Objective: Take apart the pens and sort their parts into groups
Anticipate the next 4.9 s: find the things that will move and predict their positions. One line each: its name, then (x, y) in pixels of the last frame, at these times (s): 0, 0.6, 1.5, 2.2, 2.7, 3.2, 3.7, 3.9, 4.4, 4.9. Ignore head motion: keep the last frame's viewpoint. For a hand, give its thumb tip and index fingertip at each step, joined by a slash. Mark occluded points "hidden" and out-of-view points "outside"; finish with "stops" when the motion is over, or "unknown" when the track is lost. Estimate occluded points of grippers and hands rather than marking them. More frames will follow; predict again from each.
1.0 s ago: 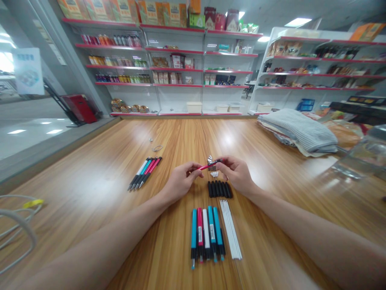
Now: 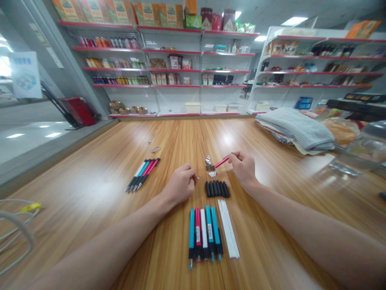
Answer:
red pen barrel: (223, 161) (224, 163) (226, 161) (194, 181) (171, 226) (168, 224) (182, 232) (182, 234) (187, 237) (187, 237)
small white pen plunger: (198, 178) (204, 176) (209, 175) stops
left hand: (191, 177)/(197, 183) (197, 179)/(206, 180) (199, 182)/(211, 179) (201, 175)/(200, 179) (172, 224)/(177, 226) (153, 219)/(163, 208) (172, 218)/(181, 215) (177, 221)/(183, 214) (186, 236)/(187, 213) (154, 174)/(150, 175)
right hand: (230, 155)/(229, 160) (230, 157)/(230, 162) (233, 155)/(232, 159) (224, 158)/(219, 159) stops

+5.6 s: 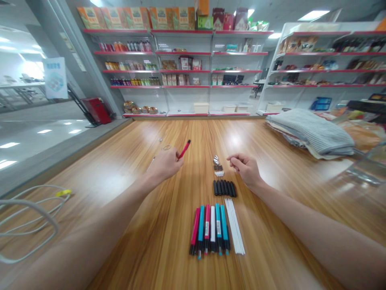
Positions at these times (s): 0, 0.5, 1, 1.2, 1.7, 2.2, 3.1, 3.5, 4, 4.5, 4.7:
red pen: (181, 155) (197, 169) (206, 164) (207, 164) (209, 166) (215, 167) (211, 172) (212, 170) (209, 169) (208, 173) (208, 174)
silver pen tip: (165, 177) (217, 175) hidden hidden hidden hidden hidden hidden hidden hidden hidden
black rubber pen grip: hidden (211, 173) (221, 164) (222, 165) (222, 166) (227, 167) (224, 171) (226, 169) (222, 169) (217, 173) (215, 174)
left hand: (184, 161)/(181, 162) (207, 173)/(206, 170) (200, 165)/(201, 163) (201, 164)/(201, 165) (200, 164)/(197, 175) (202, 172)/(201, 167) (201, 172)/(199, 176) (203, 174)/(201, 177) (205, 174)/(205, 172) (211, 179)/(211, 174) (209, 177)/(208, 179)
right hand: (233, 160)/(228, 160) (220, 175)/(216, 174) (228, 164)/(227, 171) (229, 162)/(231, 173) (229, 163)/(233, 174) (230, 162)/(233, 175) (230, 165)/(236, 179) (232, 163)/(240, 178) (227, 163)/(235, 178) (222, 170)/(228, 181) (220, 172)/(224, 181)

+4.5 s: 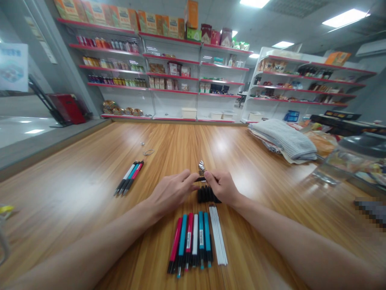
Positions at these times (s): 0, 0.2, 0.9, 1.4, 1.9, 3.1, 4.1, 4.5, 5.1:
red pen: (191, 179) (191, 180) (185, 175) (184, 174) (184, 175) (189, 176) (192, 185) (194, 180) (193, 181)
black rubber pen grip: (201, 179) (198, 179) (190, 173) (189, 173) (189, 173) (194, 176) (200, 183) (203, 178) (201, 181)
left hand: (195, 185)/(196, 180) (193, 183)/(192, 185) (189, 177)/(191, 176) (188, 176)/(189, 176) (188, 178)/(189, 177) (189, 181)/(195, 175) (197, 188)/(200, 187) (195, 185)/(197, 184) (195, 186)/(195, 184)
right hand: (207, 175)/(212, 186) (205, 177)/(209, 186) (211, 158)/(211, 161) (208, 161)/(206, 161) (205, 160)/(207, 162) (220, 163)/(216, 169) (201, 185)/(203, 186) (203, 182)/(202, 181) (206, 181)/(201, 168)

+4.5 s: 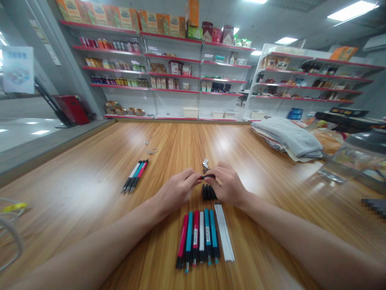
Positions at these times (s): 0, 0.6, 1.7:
left hand: (200, 183)/(201, 182) (200, 184)/(200, 182) (201, 183)/(193, 187)
right hand: (208, 180)/(206, 179) (211, 179)/(206, 166) (212, 180)/(207, 177)

